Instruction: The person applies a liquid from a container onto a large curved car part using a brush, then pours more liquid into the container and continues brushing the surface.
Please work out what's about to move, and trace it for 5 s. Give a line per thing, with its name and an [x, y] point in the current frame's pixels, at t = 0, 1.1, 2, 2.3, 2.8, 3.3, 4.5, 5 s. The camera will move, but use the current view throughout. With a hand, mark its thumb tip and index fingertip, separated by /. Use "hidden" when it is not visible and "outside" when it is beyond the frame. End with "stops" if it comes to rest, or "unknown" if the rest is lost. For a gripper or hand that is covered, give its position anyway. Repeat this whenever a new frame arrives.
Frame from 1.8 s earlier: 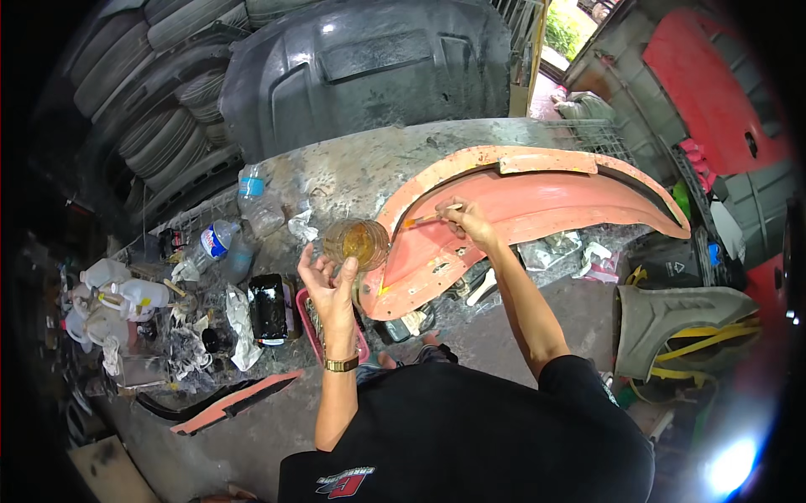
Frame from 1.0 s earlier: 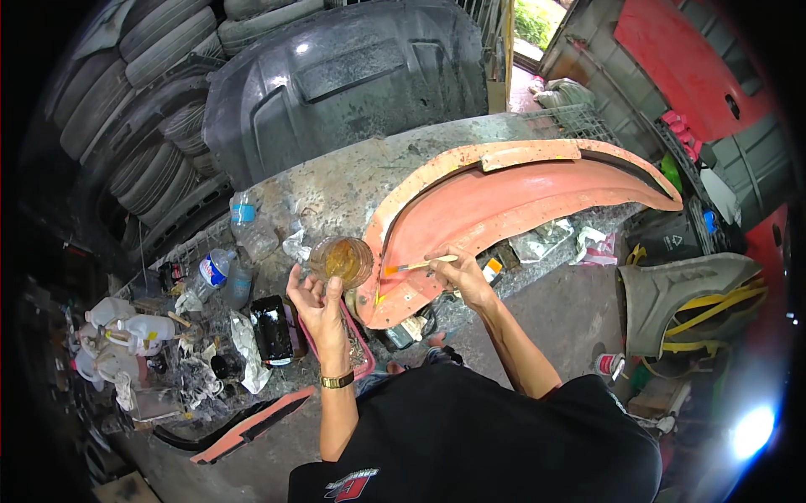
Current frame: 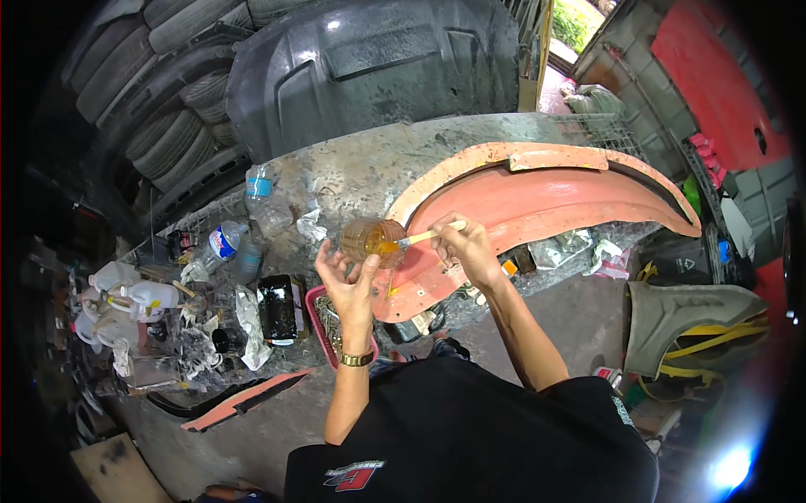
clear plastic container of amber resin: [374, 243] [365, 234] [366, 231] [367, 232] [369, 231] [383, 221] [381, 219] [376, 217]
small wooden-handled brush: [423, 236] [424, 225] [439, 202] [441, 198] [447, 198] [468, 188] [441, 207] [432, 215]
left hand: [376, 260]/[329, 242] [369, 247]/[322, 244] [373, 247]/[323, 243] [372, 248]/[323, 243] [374, 246]/[324, 241] [388, 233]/[339, 229] [385, 230]/[338, 227] [380, 230]/[335, 226]
right hand: [439, 227]/[435, 233] [434, 214]/[432, 216] [447, 203]/[442, 200] [450, 196]/[446, 193] [458, 197]/[453, 192] [486, 191]/[477, 185] [464, 193]/[461, 198] [441, 209]/[436, 212]

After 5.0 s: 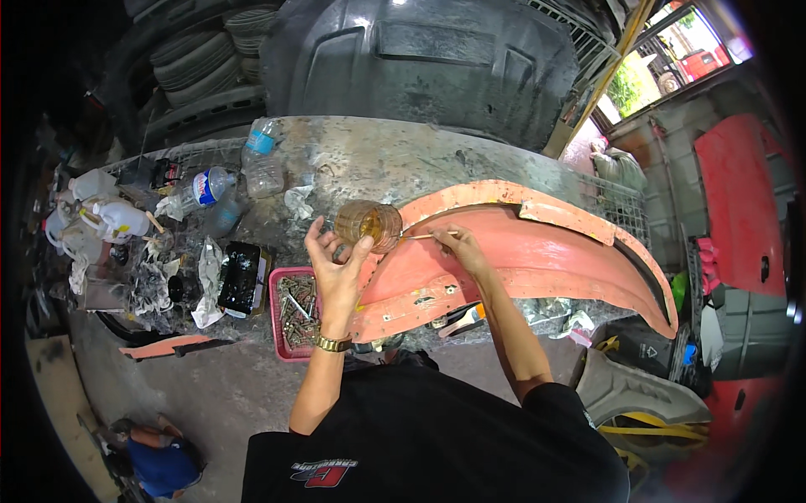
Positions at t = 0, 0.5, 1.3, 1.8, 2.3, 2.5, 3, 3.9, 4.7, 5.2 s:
clear plastic container of amber resin: [368, 226] [368, 226] [368, 230] [364, 234] [377, 230] [376, 231] [382, 240] [382, 221] stops
small wooden-handled brush: [424, 236] [435, 227] [452, 220] [462, 215] [487, 226] [493, 224] [414, 258] [444, 229] [458, 217] [467, 218]
left hand: [367, 242]/[322, 219] [368, 242]/[322, 218] [367, 247]/[320, 222] [363, 252]/[317, 227] [375, 247]/[326, 219] [374, 249]/[326, 219] [383, 259]/[335, 224] [387, 238]/[334, 215] [383, 236]/[332, 211] [380, 239]/[329, 212]
right hand: [436, 233]/[430, 234] [444, 227]/[439, 223] [456, 220]/[454, 216] [468, 219]/[467, 214] [501, 234]/[497, 229] [511, 237]/[508, 228] [417, 265]/[416, 254] [462, 228]/[457, 228] [463, 219]/[463, 215] [472, 220]/[472, 214]

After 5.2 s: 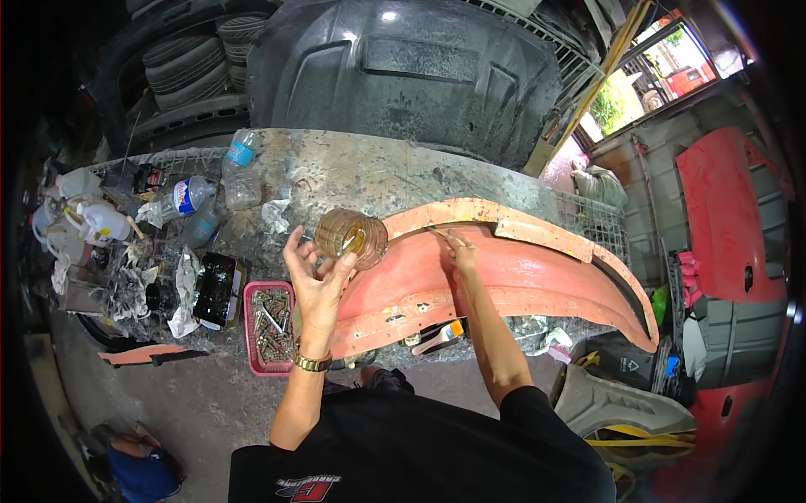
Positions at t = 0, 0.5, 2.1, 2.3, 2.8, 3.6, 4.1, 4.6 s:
clear plastic container of amber resin: [351, 238] [349, 237] [329, 286] [389, 326] [533, 425] [611, 401] [639, 350] [647, 326]
small wooden-handled brush: [442, 235] [434, 252] [466, 407] [479, 421] [510, 465] [582, 464] [646, 387] [655, 338]
left hand: [351, 256]/[301, 228] [351, 256]/[297, 227] [315, 310]/[281, 258] [371, 351]/[340, 291] [531, 432]/[524, 399] [611, 407]/[609, 379] [637, 359]/[634, 332] [646, 337]/[644, 309]
right hand: [448, 238]/[447, 232] [442, 256]/[441, 248] [484, 412]/[475, 407] [493, 431]/[485, 429] [516, 477]/[511, 474] [581, 473]/[581, 470] [650, 399]/[649, 395] [654, 344]/[656, 341]

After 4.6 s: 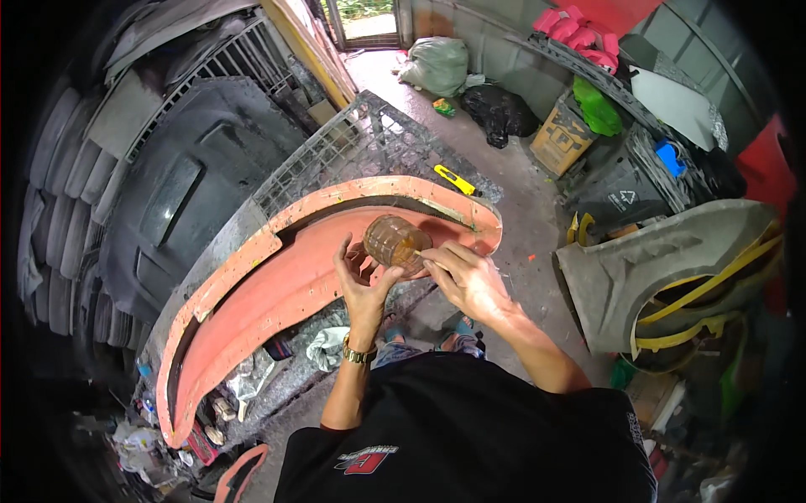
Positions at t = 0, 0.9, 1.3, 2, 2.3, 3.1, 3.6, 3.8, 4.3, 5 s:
clear plastic container of amber resin: [397, 244] [360, 157] [345, 160] [341, 160] [339, 163] [347, 161] [340, 164] [341, 166] [359, 161] [362, 164]
small wooden-handled brush: [422, 254] [414, 209] [398, 209] [398, 215] [395, 206] [429, 218] [408, 217] [417, 215] [408, 213] [467, 239]
left hand: [402, 270]/[351, 235] [362, 163]/[332, 148] [345, 168]/[316, 155] [340, 171]/[312, 156] [338, 174]/[309, 159] [346, 172]/[317, 155] [339, 175]/[310, 159] [338, 176]/[309, 160] [353, 172]/[324, 153] [354, 173]/[326, 153]
right hand: [432, 266]/[429, 257] [433, 212]/[428, 210] [411, 224]/[403, 209] [413, 237]/[398, 217] [406, 232]/[398, 218] [438, 246]/[428, 221] [417, 231]/[409, 215] [429, 233]/[421, 213] [418, 242]/[409, 221] [470, 266]/[465, 242]

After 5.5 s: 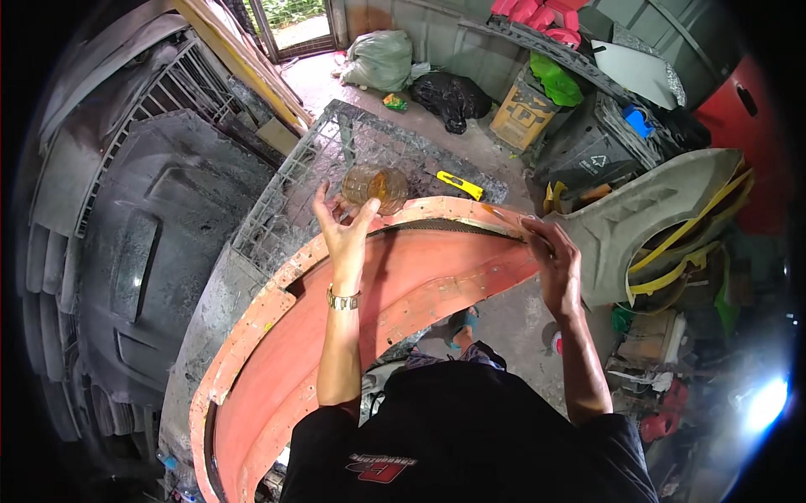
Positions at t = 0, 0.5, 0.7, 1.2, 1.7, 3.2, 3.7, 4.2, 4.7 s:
clear plastic container of amber resin: [374, 190] [381, 205] [387, 208] [383, 199] [366, 194] [322, 214] [322, 216] [327, 216] [335, 207]
small wooden-handled brush: [519, 224] [407, 212] [408, 220] [452, 212] [436, 235] [402, 239] [409, 236] [399, 239] [453, 240]
left hand: [377, 203]/[329, 182] [384, 223]/[335, 192] [388, 225]/[341, 193] [388, 207]/[339, 191] [373, 201]/[325, 189] [327, 226]/[280, 217] [328, 230]/[283, 218] [329, 229]/[285, 218] [337, 221]/[290, 209]
right hand: [533, 239]/[527, 223] [437, 233]/[427, 215] [427, 235]/[421, 221] [485, 215]/[474, 216] [453, 238]/[445, 233] [409, 251]/[394, 239] [430, 256]/[411, 240] [412, 255]/[399, 247] [465, 258]/[450, 244]

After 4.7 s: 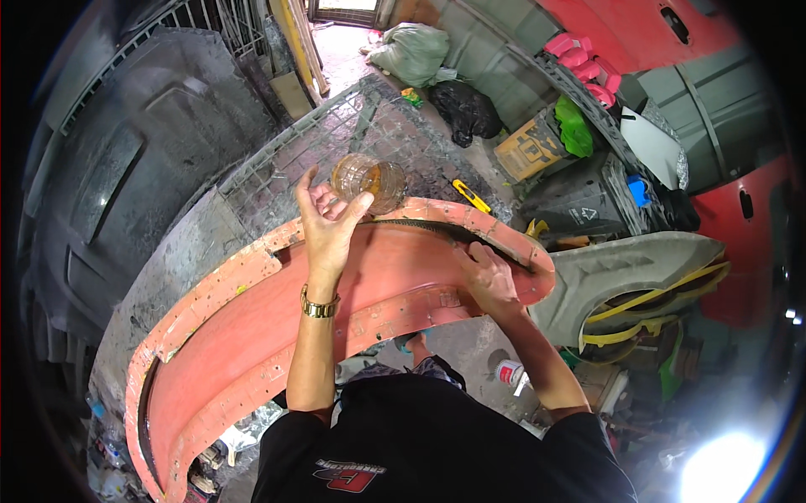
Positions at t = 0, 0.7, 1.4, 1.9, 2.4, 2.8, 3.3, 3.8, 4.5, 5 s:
clear plastic container of amber resin: [369, 184] [366, 189] [393, 181] [366, 182] [394, 206] [460, 242] [498, 260] [510, 259] [458, 224] [458, 217]
small wooden-handled brush: [463, 251] [462, 246] [536, 281] [509, 239] [542, 248] [582, 231] [567, 220] [566, 217] [560, 216] [554, 217]
left hand: [369, 198]/[315, 169] [362, 203]/[313, 169] [387, 196]/[340, 158] [359, 195]/[314, 166] [394, 230]/[340, 186] [466, 266]/[413, 225] [507, 280]/[474, 258] [519, 274]/[484, 262] [470, 241]/[421, 218] [469, 240]/[427, 208]
right hand: [470, 272]/[461, 255] [461, 275]/[459, 262] [541, 305]/[539, 291] [529, 261]/[527, 248] [568, 270]/[560, 261] [599, 243]/[591, 235] [578, 225]/[573, 219] [577, 219]/[569, 214] [575, 217]/[566, 214] [568, 220]/[560, 217]

